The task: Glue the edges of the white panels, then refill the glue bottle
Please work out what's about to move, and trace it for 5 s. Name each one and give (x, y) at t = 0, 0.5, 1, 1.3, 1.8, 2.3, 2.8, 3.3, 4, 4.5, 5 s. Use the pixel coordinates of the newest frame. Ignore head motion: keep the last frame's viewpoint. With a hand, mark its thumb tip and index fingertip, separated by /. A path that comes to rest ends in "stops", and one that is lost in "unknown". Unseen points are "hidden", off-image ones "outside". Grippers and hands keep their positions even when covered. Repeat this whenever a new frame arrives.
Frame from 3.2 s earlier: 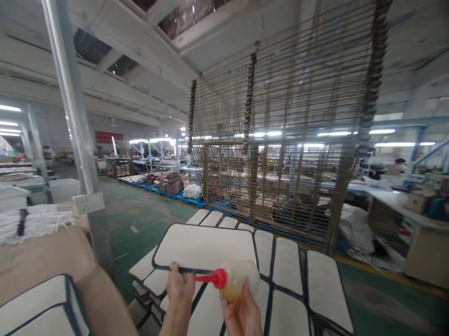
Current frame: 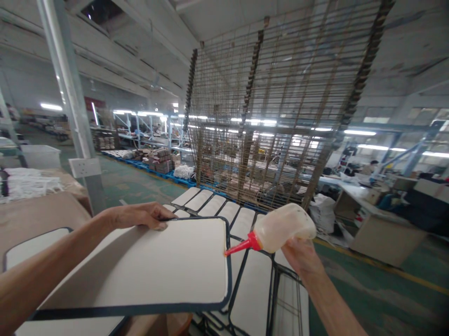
glue squeeze bottle with red nozzle: (281, 229) (278, 232) (277, 232) (277, 233) (274, 232) (264, 232) (259, 232) (256, 235) (249, 242) (244, 247) (230, 263)
white panel with dark trim: (151, 266) (146, 264) (147, 261) (147, 260) (163, 255) (171, 255) (175, 251) (181, 249) (181, 245) (180, 241) (179, 234)
right hand: (288, 234)/(282, 208) (286, 239)/(276, 214) (283, 239)/(275, 215) (279, 237)/(280, 215) (274, 234)/(285, 219) (264, 234)/(274, 223) (258, 235)/(269, 222) (254, 238)/(264, 223) (249, 246)/(255, 231) (243, 252)/(253, 229) (234, 265)/(239, 238)

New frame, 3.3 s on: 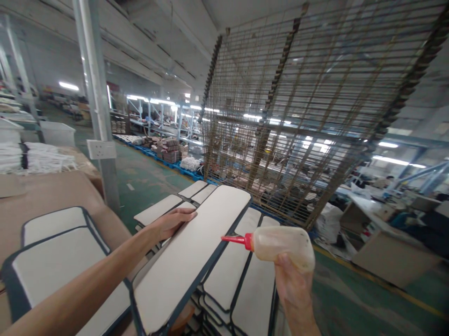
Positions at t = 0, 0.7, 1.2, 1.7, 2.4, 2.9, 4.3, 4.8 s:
glue squeeze bottle with red nozzle: (280, 245) (274, 252) (268, 256) (252, 272) (268, 250) (265, 253) (262, 236) (260, 224)
white panel with dark trim: (196, 247) (196, 242) (195, 238) (193, 231) (192, 234) (192, 236) (187, 236) (188, 234)
left hand: (199, 216)/(202, 217) (199, 212)/(199, 212) (198, 207)/(198, 208) (195, 203)/(194, 204) (196, 205)/(193, 205) (194, 206)/(192, 206) (188, 208)/(186, 209) (189, 207)/(188, 207)
right hand: (280, 249)/(289, 232) (275, 257)/(279, 240) (269, 262)/(277, 237) (260, 276)/(262, 245) (270, 255)/(276, 228) (265, 257)/(270, 231) (264, 243)/(270, 206) (264, 223)/(269, 201)

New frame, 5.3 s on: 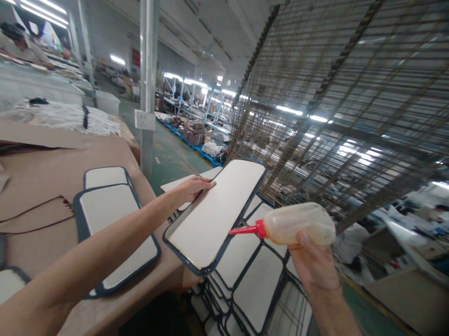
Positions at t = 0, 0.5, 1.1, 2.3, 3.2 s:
glue squeeze bottle with red nozzle: (295, 225) (295, 234) (301, 240) hidden (266, 228)
white panel with dark trim: (217, 212) (215, 209) (212, 210) (223, 229) (198, 219)
left hand: (222, 187)/(218, 186) (220, 185)/(216, 185) (218, 185)/(212, 184) (229, 203)/(234, 194) (202, 195)/(209, 187)
right hand: (301, 228)/(305, 206) (298, 239)/(299, 214) (305, 244)/(302, 217) unknown

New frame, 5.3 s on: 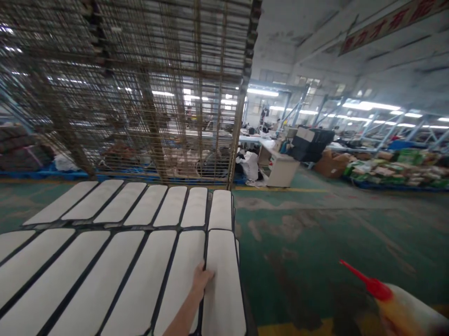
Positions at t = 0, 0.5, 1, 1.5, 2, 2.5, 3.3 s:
glue squeeze bottle with red nozzle: hidden hidden (379, 289) (307, 260) (253, 251) (258, 290) (264, 289)
left hand: (216, 273)/(215, 267) (212, 279)/(204, 264) (212, 282)/(203, 268) (208, 288)/(208, 277) (203, 302)/(210, 282) (206, 302)/(214, 285) (207, 309)/(216, 295)

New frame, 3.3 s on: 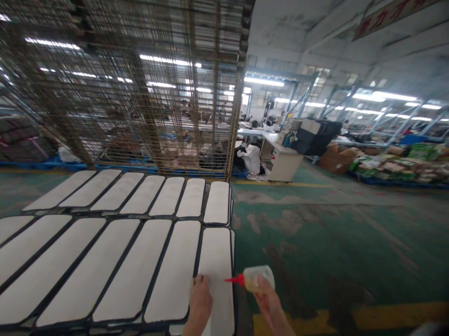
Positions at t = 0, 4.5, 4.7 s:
glue squeeze bottle with red nozzle: (257, 279) outside outside
right hand: (260, 277)/(259, 277) outside unknown

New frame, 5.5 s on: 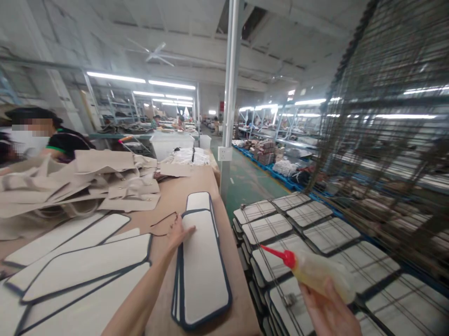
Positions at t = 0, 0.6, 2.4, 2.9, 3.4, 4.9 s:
glue squeeze bottle with red nozzle: (321, 276) (272, 218) outside outside outside (428, 294)
white panel with dark trim: (203, 263) (203, 250) hidden hidden hidden (211, 258)
right hand: (323, 270)/(317, 266) (277, 216)/(281, 213) outside outside outside (445, 329)/(418, 253)

